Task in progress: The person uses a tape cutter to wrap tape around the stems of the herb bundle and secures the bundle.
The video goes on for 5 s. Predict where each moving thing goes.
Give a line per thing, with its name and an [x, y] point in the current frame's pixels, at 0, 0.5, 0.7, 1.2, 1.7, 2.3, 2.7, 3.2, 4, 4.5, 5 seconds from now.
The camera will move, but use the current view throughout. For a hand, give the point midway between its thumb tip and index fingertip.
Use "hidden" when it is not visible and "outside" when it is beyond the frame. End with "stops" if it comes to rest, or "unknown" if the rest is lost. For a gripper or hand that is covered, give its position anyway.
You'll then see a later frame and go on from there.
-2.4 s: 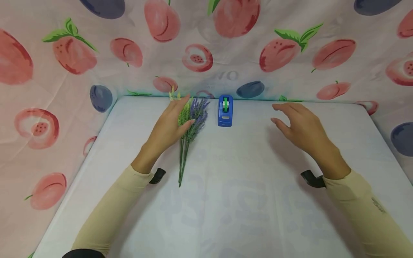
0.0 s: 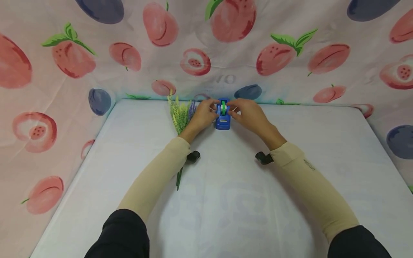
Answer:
right hand: [228, 109] [221, 112] [221, 112] [222, 112] [225, 107] [223, 106] [224, 102] [225, 96] [226, 103] stops

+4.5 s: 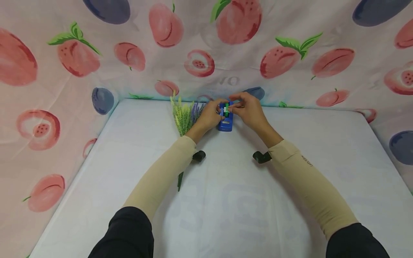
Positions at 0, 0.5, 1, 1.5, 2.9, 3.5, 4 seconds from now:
right hand: [231, 103] [230, 102] [231, 101] [231, 101] [230, 109] [229, 117] [227, 122]

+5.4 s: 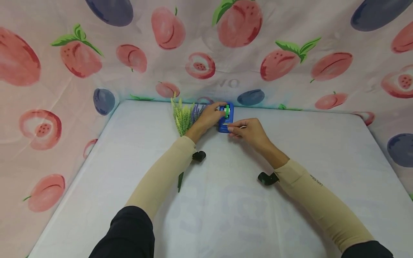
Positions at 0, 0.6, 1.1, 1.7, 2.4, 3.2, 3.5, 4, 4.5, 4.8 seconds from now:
strip of clear tape: [226, 122] [227, 125] [228, 126] [228, 127] [228, 129] [227, 132] [226, 133] [226, 135] [225, 137] [225, 139]
right hand: [229, 128] [230, 134] [232, 137] [232, 135] [232, 138] [229, 145] [228, 148] [227, 152] [224, 158] [225, 162]

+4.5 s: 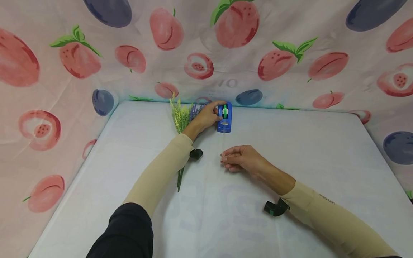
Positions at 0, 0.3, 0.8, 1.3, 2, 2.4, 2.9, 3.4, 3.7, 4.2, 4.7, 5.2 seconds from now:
left hand: [225, 111] [225, 111] [225, 111] [225, 111] [221, 109] [210, 117] [194, 129] [187, 145] [186, 155] [190, 160] [187, 155] [192, 165]
right hand: [223, 157] [224, 161] [222, 168] [224, 171] stops

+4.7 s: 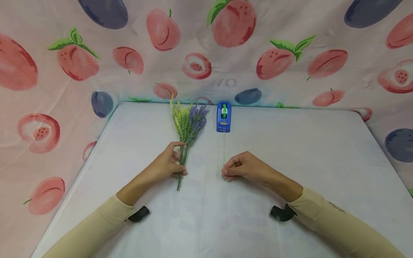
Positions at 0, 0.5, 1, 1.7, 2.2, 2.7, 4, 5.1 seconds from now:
yellow-green and purple herb bundle: [188, 136] [188, 136] [197, 134] [231, 131] [251, 138] [257, 145] [266, 152] [268, 159]
left hand: [186, 155] [191, 166] [194, 169] [211, 164] [219, 159] [219, 164] stops
right hand: [225, 173] [225, 173] [223, 173] [222, 173] [222, 174] [222, 174] [224, 158] [228, 164]

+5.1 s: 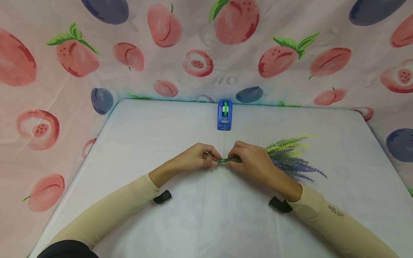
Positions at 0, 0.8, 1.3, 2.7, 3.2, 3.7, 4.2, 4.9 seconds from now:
yellow-green and purple herb bundle: [271, 158] [268, 155] [270, 154] [272, 152] [273, 151] [270, 149] stops
left hand: [218, 161] [218, 157] [219, 158] [217, 152] [218, 150] [217, 148] stops
right hand: [229, 163] [232, 158] [233, 158] [233, 153] [233, 151] [233, 149] stops

